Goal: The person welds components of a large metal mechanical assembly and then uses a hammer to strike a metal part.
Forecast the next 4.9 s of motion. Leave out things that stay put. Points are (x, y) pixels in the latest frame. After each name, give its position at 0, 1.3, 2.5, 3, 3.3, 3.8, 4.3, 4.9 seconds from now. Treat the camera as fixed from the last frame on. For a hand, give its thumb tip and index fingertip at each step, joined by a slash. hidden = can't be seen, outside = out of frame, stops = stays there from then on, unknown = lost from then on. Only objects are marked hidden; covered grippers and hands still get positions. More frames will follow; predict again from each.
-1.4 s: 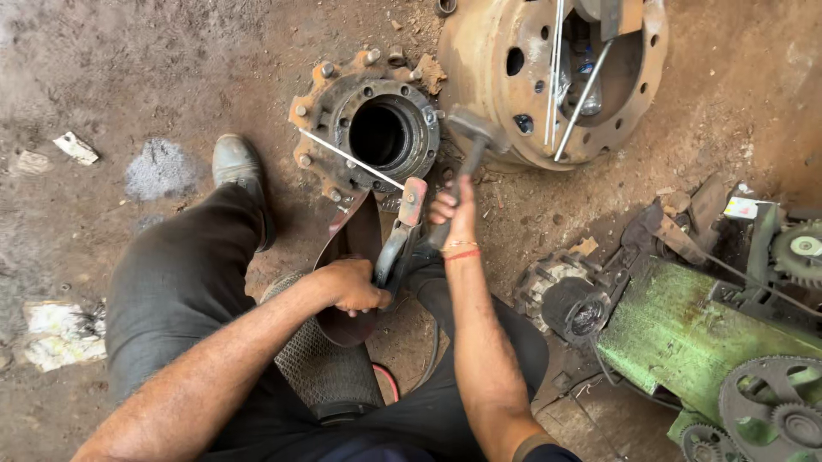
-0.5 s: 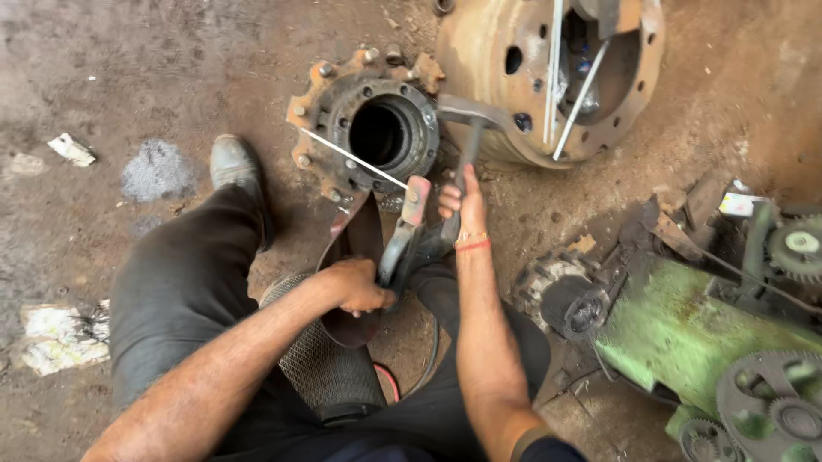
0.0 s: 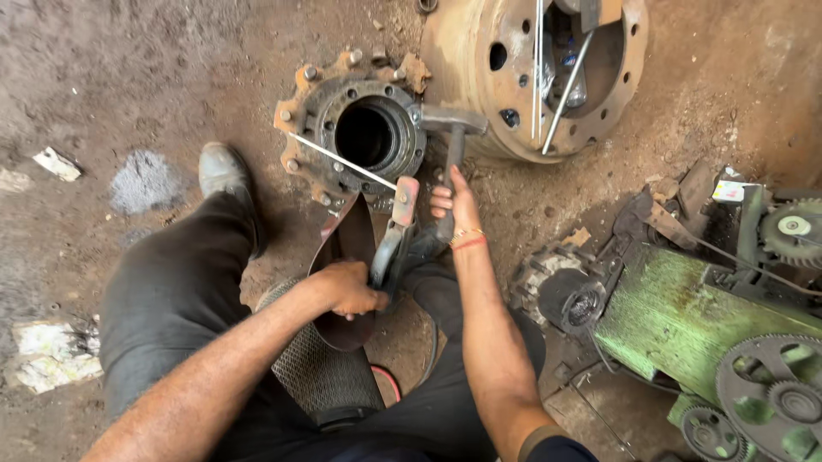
sledge hammer: (456, 144) (463, 144) (627, 240) (735, 216) (442, 172) (522, 149) (633, 117) (591, 130)
left hand: (389, 302)/(359, 309) (388, 301)/(355, 309) (381, 306)/(346, 315) stops
right hand: (456, 171)/(445, 183) (464, 162)/(450, 173) (509, 169)/(512, 167) (641, 177)/(645, 182) (460, 160)/(457, 164) (663, 200)/(661, 184) (539, 156)/(528, 164) (504, 177)/(505, 177)

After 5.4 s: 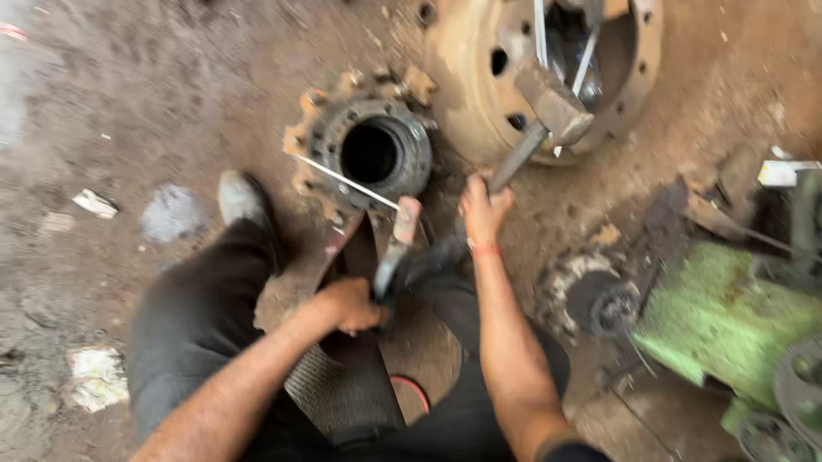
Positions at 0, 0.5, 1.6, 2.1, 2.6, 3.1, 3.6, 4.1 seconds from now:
sledge hammer: (529, 141) (484, 163) (518, 205) stops
welding electrode holder with rod: (396, 254) (395, 256) (394, 264) (389, 273) (498, 304) (503, 299) (499, 289) (495, 286)
left hand: (389, 321)/(360, 331) (389, 317)/(356, 326) (383, 317)/(358, 311) (373, 315)/(360, 299) (354, 308)/(344, 282) (361, 300)/(353, 277) (343, 271)/(347, 270) (348, 274)/(351, 279)
right hand: (468, 190)/(463, 197) (462, 207)/(462, 208) (463, 237)/(450, 252) (373, 340)/(399, 253) (497, 298)/(493, 288) (497, 294)/(492, 278) (493, 287)/(486, 272) (491, 284)/(487, 267)

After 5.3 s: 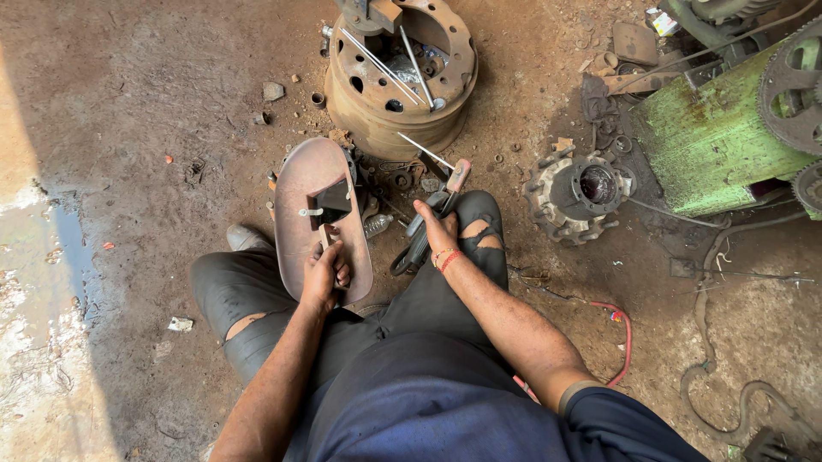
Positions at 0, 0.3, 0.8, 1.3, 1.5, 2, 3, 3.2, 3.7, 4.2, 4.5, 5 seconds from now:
welding electrode holder with rod: (437, 205) (437, 205) (438, 204) (438, 205) (437, 205) (438, 204) (437, 206) (436, 208) (433, 202) (409, 157) (397, 158) (389, 161)
brown handheld welding shield: (322, 222) (324, 229) (325, 229) (324, 231) (323, 231) (323, 233) (323, 235) (323, 237) (302, 222) (244, 190) (261, 182) (268, 177)
left hand: (339, 244)/(335, 245) (340, 246)/(339, 242) (341, 248)/(339, 244) (340, 249)/(338, 246) (340, 249)/(338, 246) (340, 250)/(338, 246) (340, 252)/(338, 249) (340, 253)/(338, 248) (325, 246)/(321, 241) (279, 210)/(281, 216) (292, 200)/(295, 208) (301, 199)/(304, 211)
right hand: (418, 202)/(434, 206) (416, 202)/(435, 208) (416, 202)/(435, 206) (414, 203)/(437, 208) (415, 203)/(435, 208) (414, 203)/(436, 208) (413, 205)/(440, 209) (413, 207)/(441, 212) (406, 210)/(430, 196) (390, 172)/(418, 128) (378, 179)/(405, 133) (377, 188)/(392, 133)

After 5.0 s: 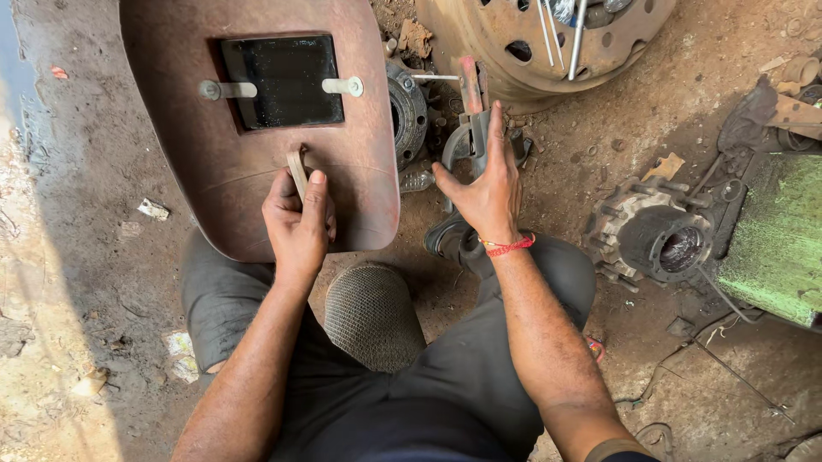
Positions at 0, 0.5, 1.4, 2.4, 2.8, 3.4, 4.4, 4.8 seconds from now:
brown handheld welding shield: (270, 109) (271, 112) (343, 120) (298, 121) (293, 122) (279, 123) (401, 140) (414, 153)
left hand: (320, 174)/(319, 191) (323, 178)/(326, 190) (363, 194)/(362, 210) (336, 184)/(341, 198) (334, 184)/(337, 199) (324, 181)/(328, 194) (394, 220)/(381, 226) (404, 230)/(392, 235)
right hand: (438, 169)/(507, 100) (434, 170)/(498, 103) (436, 172)/(495, 107) (434, 170)/(499, 107) (432, 174)/(494, 112) (438, 171)/(501, 109) (457, 176)/(493, 133) (451, 184)/(487, 141)

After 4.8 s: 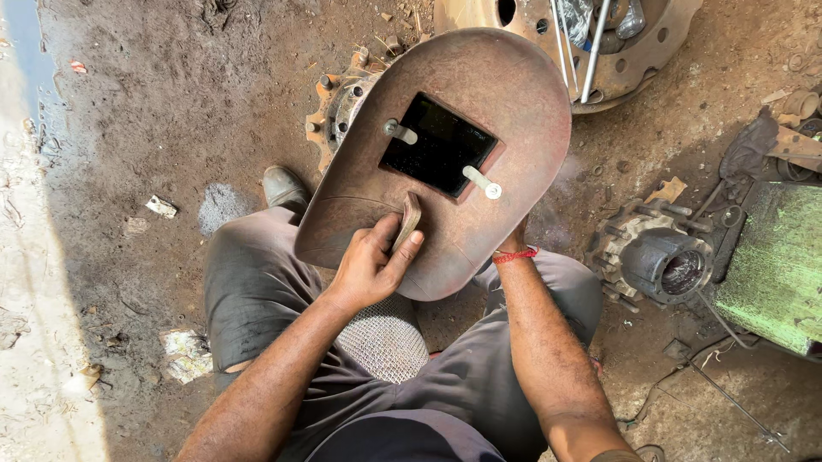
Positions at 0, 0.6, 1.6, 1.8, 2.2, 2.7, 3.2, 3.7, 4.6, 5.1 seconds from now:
welding electrode holder with rod: hidden hidden (516, 146) (508, 158) (502, 155) (490, 155) (486, 154) (490, 148) hidden hidden
brown handheld welding shield: (433, 164) (428, 161) (393, 148) (314, 140) (309, 138) (312, 132) (313, 129) (377, 132) (437, 157) (439, 157)
left hand: (419, 239)/(406, 242) (417, 237)/(402, 243) (397, 220)/(387, 224) (352, 199)/(354, 206) (345, 193)/(350, 198) (354, 193)/(353, 190) (354, 191)/(357, 194) (391, 210)/(386, 211) (423, 231)/(408, 235) (425, 233)/(411, 235)
right hand: (462, 193)/(500, 153) (462, 192)/(504, 149) (467, 178)/(539, 137) (465, 178)/(543, 134) (462, 178)/(535, 129) (454, 182)/(524, 126) (451, 183)/(517, 127) (452, 182)/(516, 126) (459, 184)/(497, 139) (461, 165)/(493, 125)

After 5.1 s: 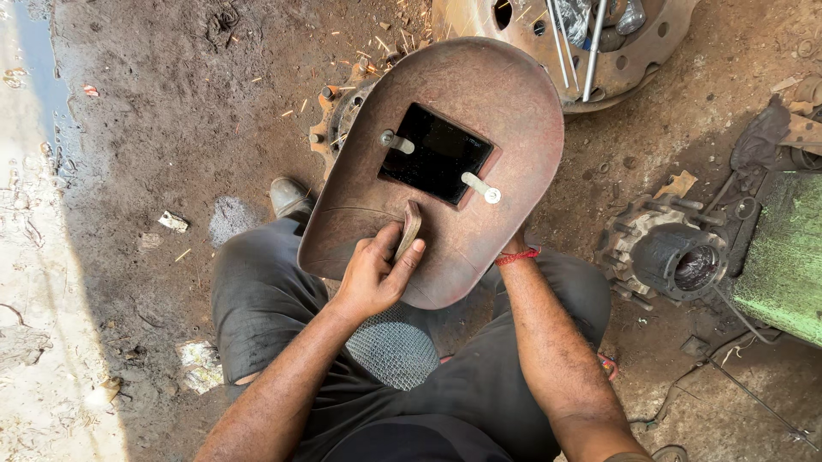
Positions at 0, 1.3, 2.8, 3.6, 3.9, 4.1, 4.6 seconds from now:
welding electrode holder with rod: hidden (506, 192) (502, 174) (506, 173) (500, 179) (507, 155) (530, 139)
brown handheld welding shield: (432, 173) hidden hidden hidden outside (77, 461) (154, 287)
left hand: (421, 248)/(408, 251) outside/(390, 445) outside outside outside outside/(296, 461) (242, 334)/(249, 339)
right hand: (458, 179)/(487, 139) (480, 185)/(514, 166) (480, 153)/(505, 151) (482, 150)/(511, 151) (474, 141)/(526, 146) (473, 150)/(534, 148) (483, 146)/(560, 110)

